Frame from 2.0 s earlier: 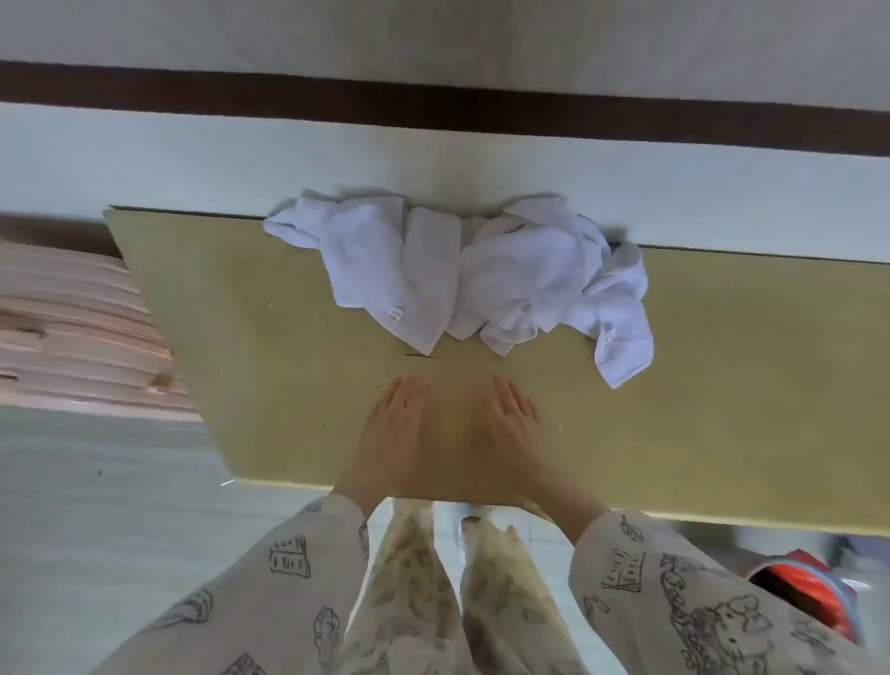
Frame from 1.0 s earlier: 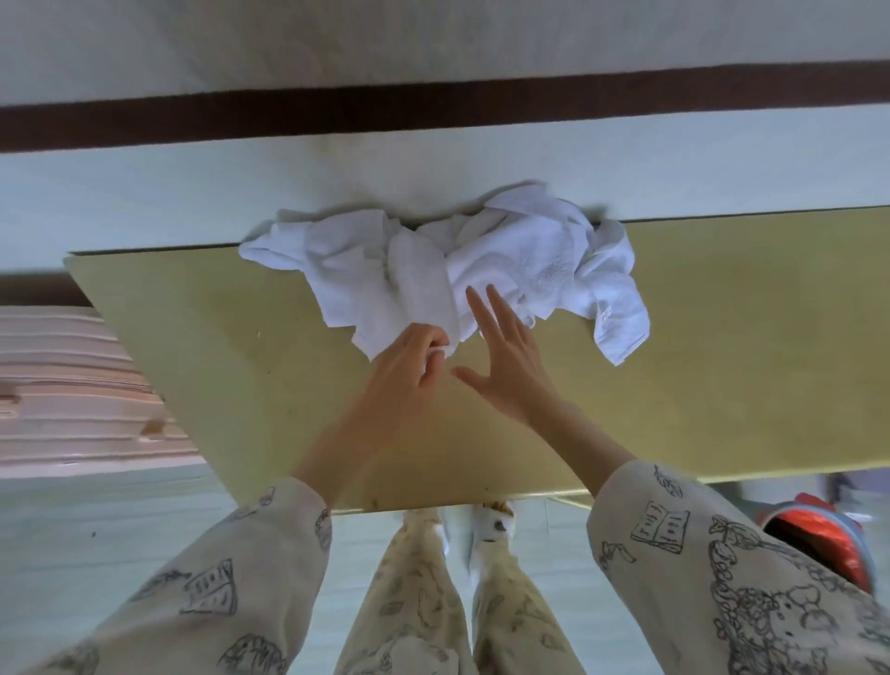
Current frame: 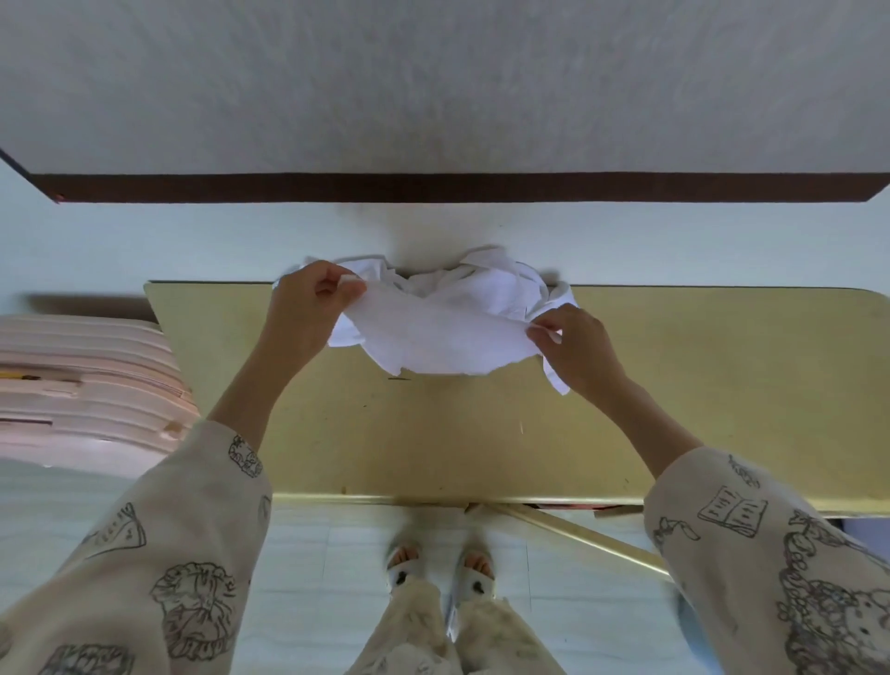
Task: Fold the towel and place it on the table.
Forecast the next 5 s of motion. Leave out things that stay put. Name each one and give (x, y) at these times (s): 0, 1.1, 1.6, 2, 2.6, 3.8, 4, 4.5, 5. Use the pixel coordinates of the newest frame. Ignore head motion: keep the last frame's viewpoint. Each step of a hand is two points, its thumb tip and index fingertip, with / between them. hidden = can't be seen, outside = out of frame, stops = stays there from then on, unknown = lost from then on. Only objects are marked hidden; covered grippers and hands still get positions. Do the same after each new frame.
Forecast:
small white towel: (442, 334) (450, 422) (449, 422) (450, 422) (450, 422) (448, 421) (448, 422) (450, 423) (451, 412)
left hand: (358, 279)/(358, 280) (380, 393)/(382, 397) (379, 388)/(379, 395) (381, 387)/(377, 393) (368, 390)/(365, 390) (372, 412)/(353, 412) (389, 411)/(367, 419) (396, 424)/(386, 421) (387, 375)/(385, 383)
right hand: (534, 325)/(531, 332) (510, 381)/(510, 384) (509, 382)/(509, 386) (505, 379)/(509, 384) (522, 383)/(523, 378) (464, 420)/(477, 389) (464, 419)/(476, 389) (465, 419)/(477, 388) (475, 411)/(483, 389)

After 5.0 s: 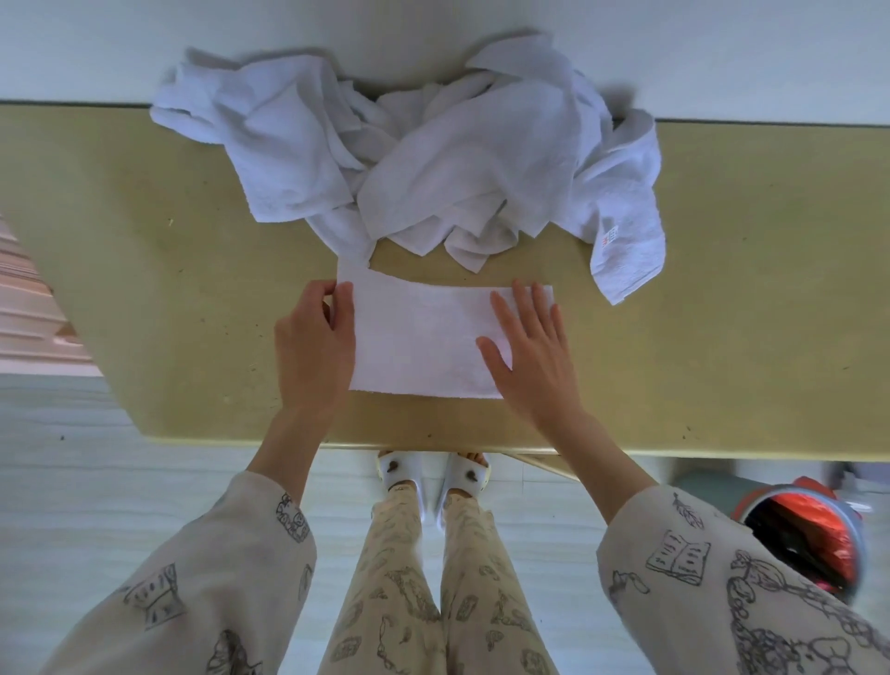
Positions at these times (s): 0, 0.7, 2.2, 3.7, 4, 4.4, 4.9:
small white towel: (445, 338) (493, 334) (501, 340) (486, 366) (475, 390) (458, 407) (453, 412)
left hand: (340, 280)/(341, 289) (534, 313)/(534, 316) (514, 373)/(497, 311) (460, 371)/(447, 321) (448, 398)/(435, 348) (427, 417)/(419, 366) (403, 415)/(401, 365)
right hand: (482, 333)/(495, 295) (559, 328)/(539, 342) (545, 340)/(551, 342) (523, 329)/(552, 327) (491, 349)/(538, 348) (471, 372)/(521, 363) (479, 376)/(487, 394)

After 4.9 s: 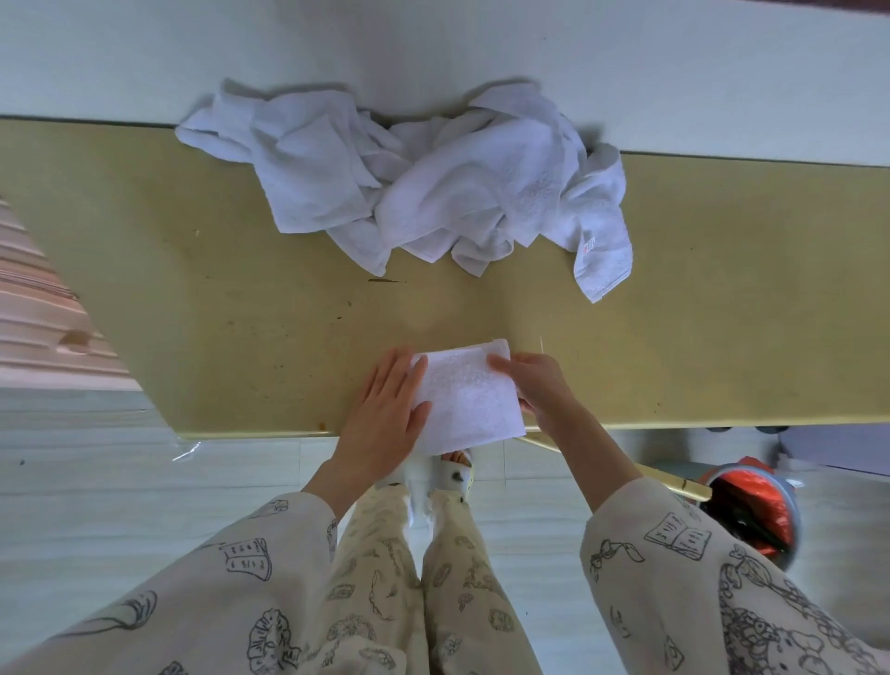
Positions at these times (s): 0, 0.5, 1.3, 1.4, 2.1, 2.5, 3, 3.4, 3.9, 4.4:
small white towel: (466, 397) (377, 419) hidden hidden hidden hidden hidden hidden hidden hidden
left hand: (425, 400)/(417, 358) (275, 481)/(265, 438) unknown
right hand: (488, 364)/(494, 381) (386, 402)/(400, 408) unknown

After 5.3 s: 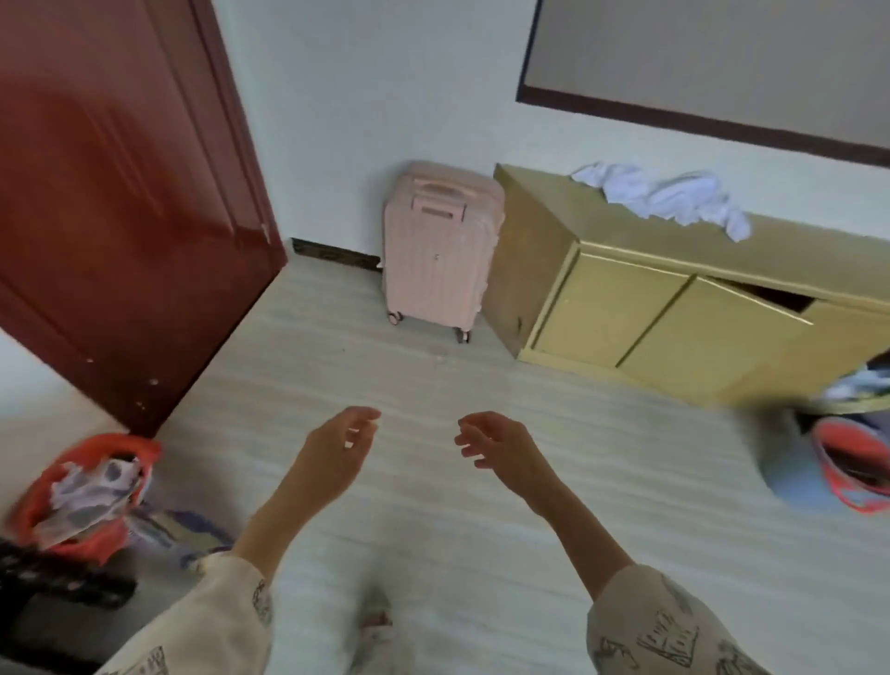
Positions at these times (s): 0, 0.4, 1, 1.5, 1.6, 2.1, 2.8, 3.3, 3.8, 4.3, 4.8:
small white towel: (626, 185) (626, 185) (626, 185) (626, 185) (626, 185) (625, 181) (669, 139) (713, 159) (723, 154) (699, 211) (680, 230)
left hand: (370, 426)/(380, 419) (537, 289)/(540, 288) (627, 214)/(625, 218) (652, 204)/(648, 209) (643, 202)/(639, 207) (623, 208)/(621, 199) (672, 144)/(671, 147) (661, 161)/(660, 165) (688, 132)/(685, 134) (659, 217)/(656, 218) (640, 221)/(635, 225)
right hand: (464, 429)/(456, 429) (622, 299)/(615, 300) (709, 218)/(703, 219) (701, 205)/(695, 208) (692, 208)/(687, 212) (668, 235)/(671, 224) (675, 156)/(679, 148) (732, 151)/(728, 153) (767, 145)/(771, 151) (731, 231)/(731, 233) (711, 235)/(718, 234)

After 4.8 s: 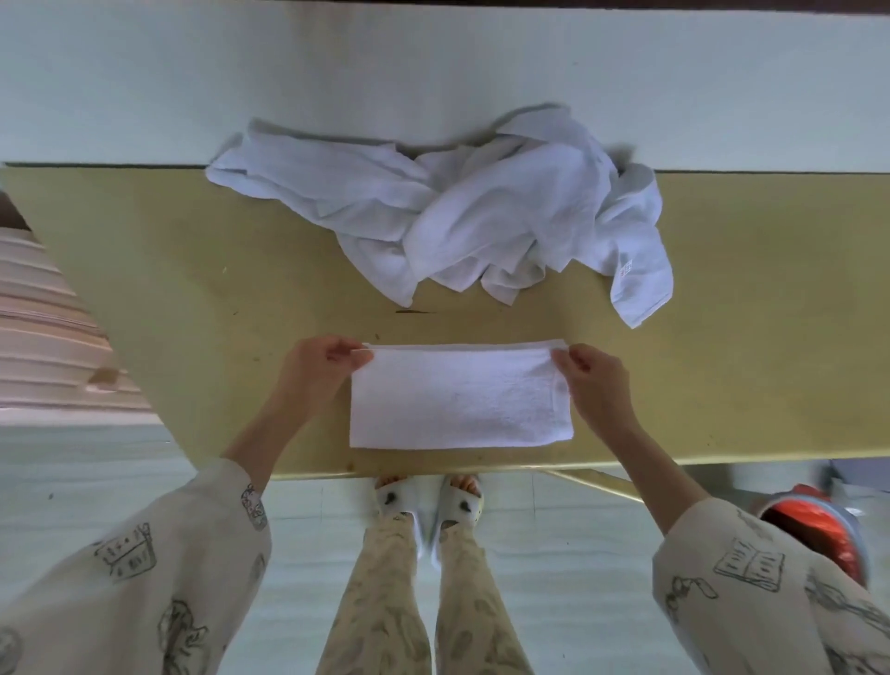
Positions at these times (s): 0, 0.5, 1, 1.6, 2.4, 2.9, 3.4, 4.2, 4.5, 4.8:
left hand: (369, 353)/(367, 350) (372, 339)/(367, 345) (369, 334)/(366, 346) (368, 329)/(363, 346) (459, 390)/(456, 354) (409, 369)/(396, 328) (357, 378)/(334, 384) (369, 386)/(351, 393) (370, 390)/(358, 401) (363, 390)/(355, 404)
right hand: (559, 352)/(568, 376) (555, 340)/(558, 349) (558, 339)/(562, 354) (558, 336)/(559, 350) (493, 379)/(510, 348) (496, 383)/(522, 343) (462, 378)/(480, 335) (446, 391)/(460, 347) stops

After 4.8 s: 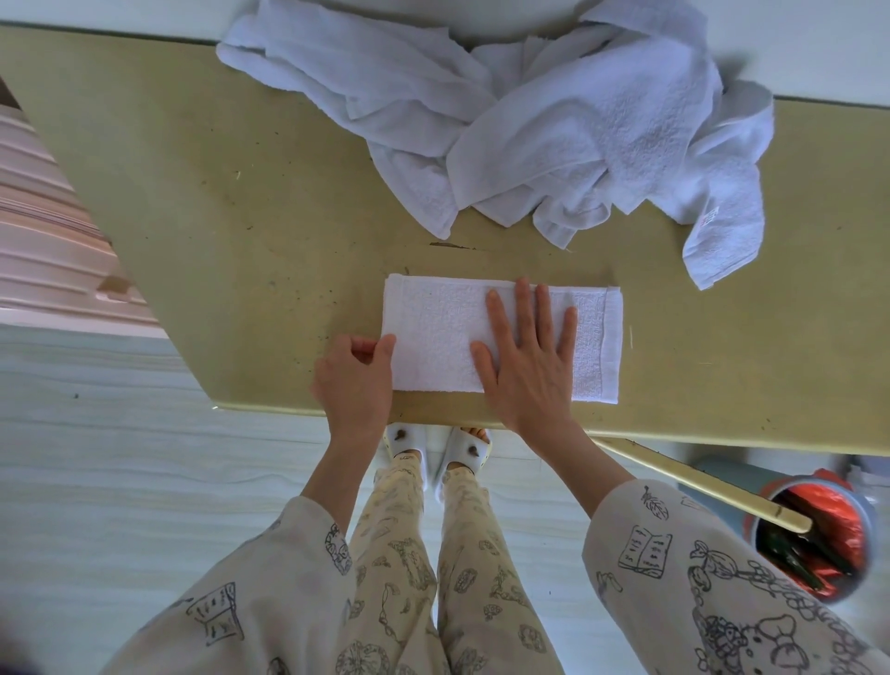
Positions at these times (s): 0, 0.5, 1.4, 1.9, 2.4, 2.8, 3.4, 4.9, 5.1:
small white towel: (501, 338) (501, 339) (499, 340) (499, 339) (558, 337) (561, 332) (563, 339) (564, 360) (557, 362)
left hand: (388, 330)/(377, 344) (377, 321)/(359, 324) (409, 316)/(361, 319) (411, 311)/(396, 321) (539, 263)/(524, 261) (607, 320)/(604, 313) (540, 359)/(550, 327) (554, 334)/(563, 310) (551, 334)/(563, 311)
right hand: (479, 339)/(499, 291) (432, 330)/(442, 282) (543, 336)/(563, 293) (541, 337)/(562, 294) (630, 329)/(623, 302) (619, 352)/(599, 370) (618, 359)/(614, 363) (581, 417)/(577, 441) (584, 424)/(566, 432)

